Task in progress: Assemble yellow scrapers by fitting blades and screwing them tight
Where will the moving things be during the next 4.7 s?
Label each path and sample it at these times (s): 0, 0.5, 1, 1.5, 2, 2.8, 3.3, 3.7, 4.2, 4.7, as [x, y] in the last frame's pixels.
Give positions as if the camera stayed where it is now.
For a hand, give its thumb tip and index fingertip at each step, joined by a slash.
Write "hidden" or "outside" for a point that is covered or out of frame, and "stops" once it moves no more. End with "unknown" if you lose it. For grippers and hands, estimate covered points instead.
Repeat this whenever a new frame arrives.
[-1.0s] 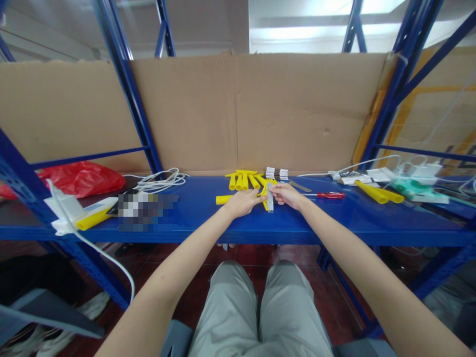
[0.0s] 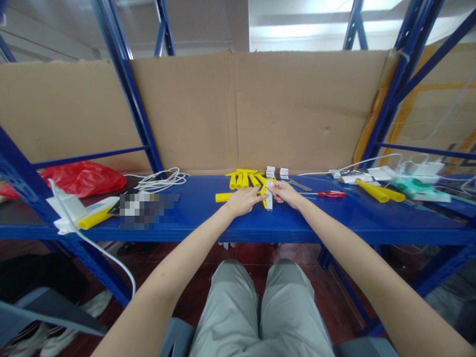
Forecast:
left hand: [253, 198]/[268, 195] [250, 196]/[263, 191] [252, 198]/[265, 192] [254, 198]/[264, 191] [253, 199]/[267, 194] [253, 199]/[267, 194] [265, 196]/[272, 193] [261, 199]/[268, 197] stops
right hand: [263, 186]/[272, 191] [264, 197]/[269, 200] [264, 198]/[272, 200] [265, 190]/[270, 195] [265, 186]/[270, 190] [263, 191]/[267, 193] [267, 189]/[273, 192] [283, 186]/[280, 188] [289, 185]/[287, 186] [290, 185]/[288, 185]

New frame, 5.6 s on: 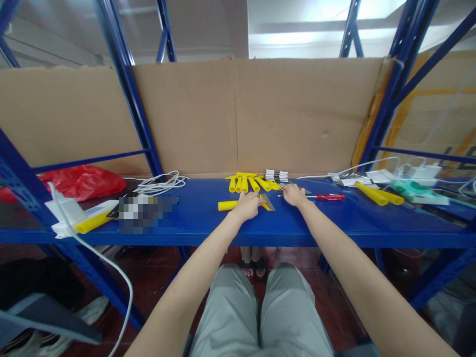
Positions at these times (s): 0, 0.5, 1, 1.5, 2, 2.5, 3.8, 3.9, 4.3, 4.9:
yellow plastic clamp plate: [275, 186] [275, 186] [280, 181] [295, 179] [294, 182] [297, 183] [275, 196] [275, 196] [273, 197] [268, 198]
right hand: [285, 190]/[278, 189] [283, 193]/[280, 194] [287, 185]/[280, 183] [294, 178]/[295, 168] [293, 181]/[299, 170] [295, 183]/[303, 174] [272, 191]/[275, 192] [271, 192]/[275, 192] stops

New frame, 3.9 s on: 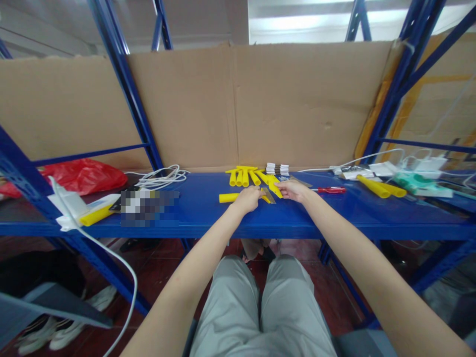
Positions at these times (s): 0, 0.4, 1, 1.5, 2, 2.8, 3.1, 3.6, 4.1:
right hand: [272, 185]/[275, 185] [273, 186]/[276, 186] [269, 187]/[274, 188] [267, 188]/[273, 191] [267, 190]/[272, 191] [271, 187]/[271, 186] [268, 189]/[270, 190] [266, 191]/[270, 193] [290, 185]/[284, 182]

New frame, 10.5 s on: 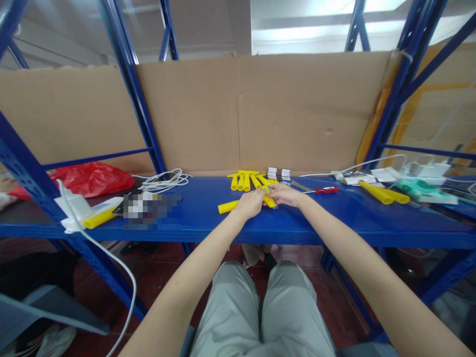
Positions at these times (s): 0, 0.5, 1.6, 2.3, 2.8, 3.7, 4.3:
yellow scraper handle: [232, 205] [227, 201] [248, 210] stops
yellow plastic clamp plate: [269, 199] [257, 183] [261, 191] stops
left hand: [261, 199]/[265, 192] [255, 185]/[261, 179] [263, 195]/[263, 195] stops
right hand: [264, 195]/[261, 189] [296, 185]/[291, 179] [290, 189]/[284, 190] [290, 191]/[285, 193] [292, 191]/[287, 192] [271, 183]/[275, 184] [265, 194]/[268, 193]

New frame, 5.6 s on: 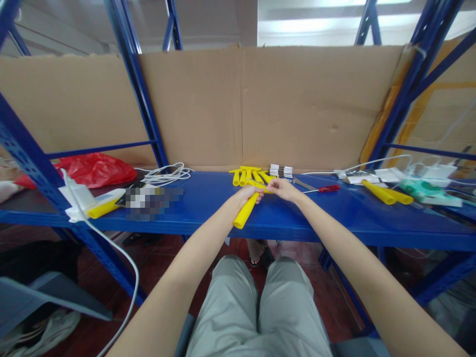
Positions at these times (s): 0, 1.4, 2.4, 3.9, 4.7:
red-handled screwdriver: [320, 189] [320, 189] hidden [309, 186] [309, 186]
right hand: [264, 188]/[269, 189] [283, 172]/[284, 170] unknown

